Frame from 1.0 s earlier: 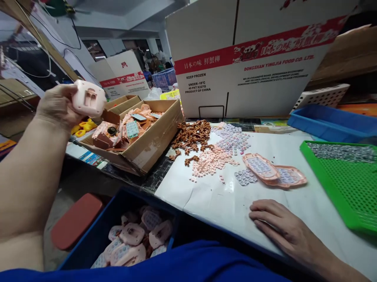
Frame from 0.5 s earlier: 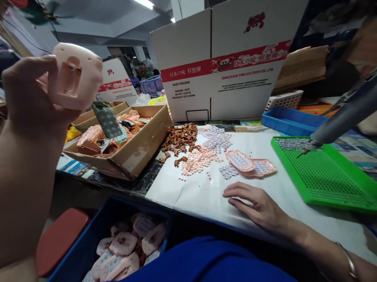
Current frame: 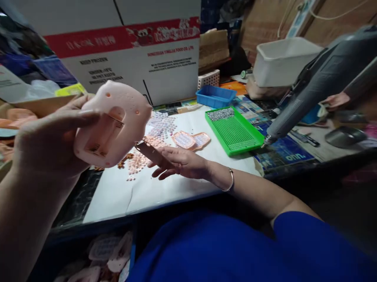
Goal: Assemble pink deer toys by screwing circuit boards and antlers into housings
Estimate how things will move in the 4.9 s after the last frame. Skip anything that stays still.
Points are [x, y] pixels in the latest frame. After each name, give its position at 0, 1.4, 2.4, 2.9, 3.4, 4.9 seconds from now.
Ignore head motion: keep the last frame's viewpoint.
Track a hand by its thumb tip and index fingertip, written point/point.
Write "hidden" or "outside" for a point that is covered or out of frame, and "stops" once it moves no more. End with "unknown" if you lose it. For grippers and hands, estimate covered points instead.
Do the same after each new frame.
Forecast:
pink toy back housing: [113, 125] [193, 183] [195, 186] [195, 184] [195, 183] [199, 182]
green circuit board: [156, 156] [206, 170] [196, 162] [196, 162] [196, 162] [202, 165]
left hand: [114, 121]/[119, 112] [190, 190]/[187, 183] [194, 196]/[190, 184] [194, 194]/[189, 175] [195, 193]/[191, 174] [209, 197]/[209, 185]
right hand: [155, 153]/[149, 155] [202, 156]/[199, 158] [215, 173]/[216, 172] [208, 179]/[205, 180] [206, 177]/[207, 184] [200, 162]/[199, 162]

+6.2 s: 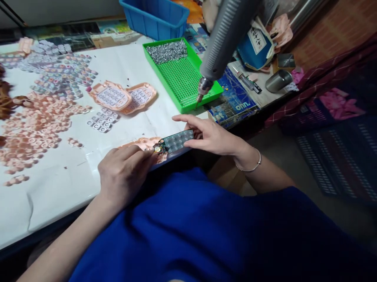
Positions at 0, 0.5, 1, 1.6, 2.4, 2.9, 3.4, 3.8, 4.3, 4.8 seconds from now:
green circuit board: [178, 141] [173, 132] [170, 136] [157, 133] [146, 144] [153, 140] [143, 138] [140, 140] stops
right hand: [185, 144]/[171, 120] [179, 133]/[179, 121] [177, 131]/[163, 123] [155, 139]/[162, 129] [149, 146]/[144, 142] [155, 136]/[142, 130] [142, 131]/[132, 124] [137, 133]/[126, 125] stops

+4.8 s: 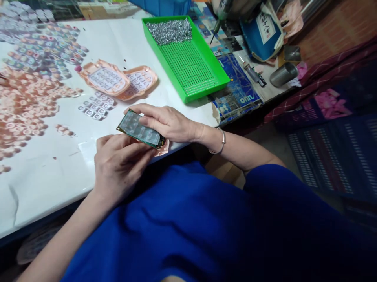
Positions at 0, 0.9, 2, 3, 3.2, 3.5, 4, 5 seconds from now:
pink toy back housing: [147, 144] [146, 145] [147, 144] [139, 149] [138, 150] stops
green circuit board: [140, 129] [139, 131] [139, 131] [144, 145] [142, 147] [142, 147] [142, 147] [136, 151]
left hand: [153, 147]/[151, 149] [151, 147]/[152, 147] [153, 147]/[151, 148] [139, 162]/[99, 119] [139, 164]/[97, 120] [140, 162]/[97, 121] [140, 162]/[100, 122] [135, 154]/[148, 148]
right hand: [136, 119]/[121, 112] [132, 124]/[118, 113] [132, 124]/[119, 117] [132, 138]/[128, 137] [132, 150]/[129, 141] [139, 158]/[130, 140] stops

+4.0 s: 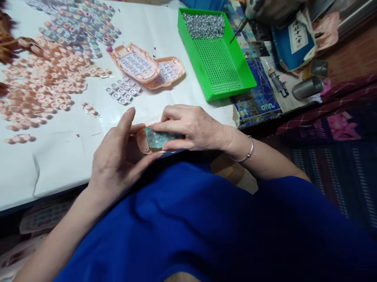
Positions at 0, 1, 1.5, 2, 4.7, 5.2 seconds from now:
pink toy back housing: [161, 139] [155, 142] [175, 132] [191, 124] [192, 123] [194, 122]
green circuit board: [163, 139] [158, 141] [177, 131] [192, 122] stops
gray electric screwdriver: [254, 9] [254, 9] outside outside [213, 9] outside
left hand: [160, 153]/[133, 106] [154, 144]/[168, 141] unknown
right hand: [159, 146]/[152, 129] [161, 148]/[153, 129] outside outside [216, 45]/[228, 9] outside

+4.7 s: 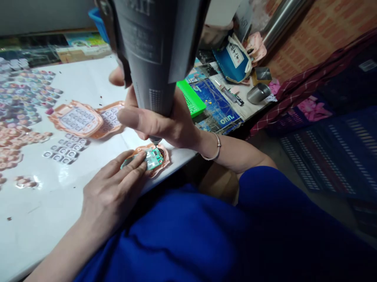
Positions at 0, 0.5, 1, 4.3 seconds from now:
gray electric screwdriver: [153, 51] [185, 12] [185, 33] hidden
left hand: [141, 176]/[147, 168] [134, 176]/[148, 166] [138, 176]/[143, 159] [135, 173]/[123, 153]
right hand: [103, 116]/[112, 81] [124, 29]/[159, 51] [133, 48]/[156, 52] unknown

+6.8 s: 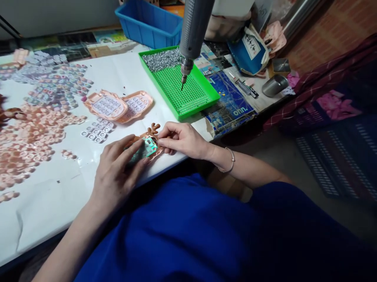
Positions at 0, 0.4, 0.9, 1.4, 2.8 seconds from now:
pink toy back housing: [143, 150] [143, 151] [145, 149] [145, 149] [136, 155]
green circuit board: [143, 150] [144, 151] [144, 149] [144, 149] [135, 154]
pink front cover with keypad: [107, 106] [107, 106] [107, 106] [107, 106] [96, 101]
left hand: [145, 160]/[149, 138] [146, 160]/[148, 140] [145, 160]/[147, 140] [146, 159]/[148, 141] [49, 109]/[43, 104]
right hand: [156, 143]/[161, 142] [158, 142]/[163, 141] [151, 132]/[150, 131] [152, 132]/[153, 134] [116, 96]/[104, 84]

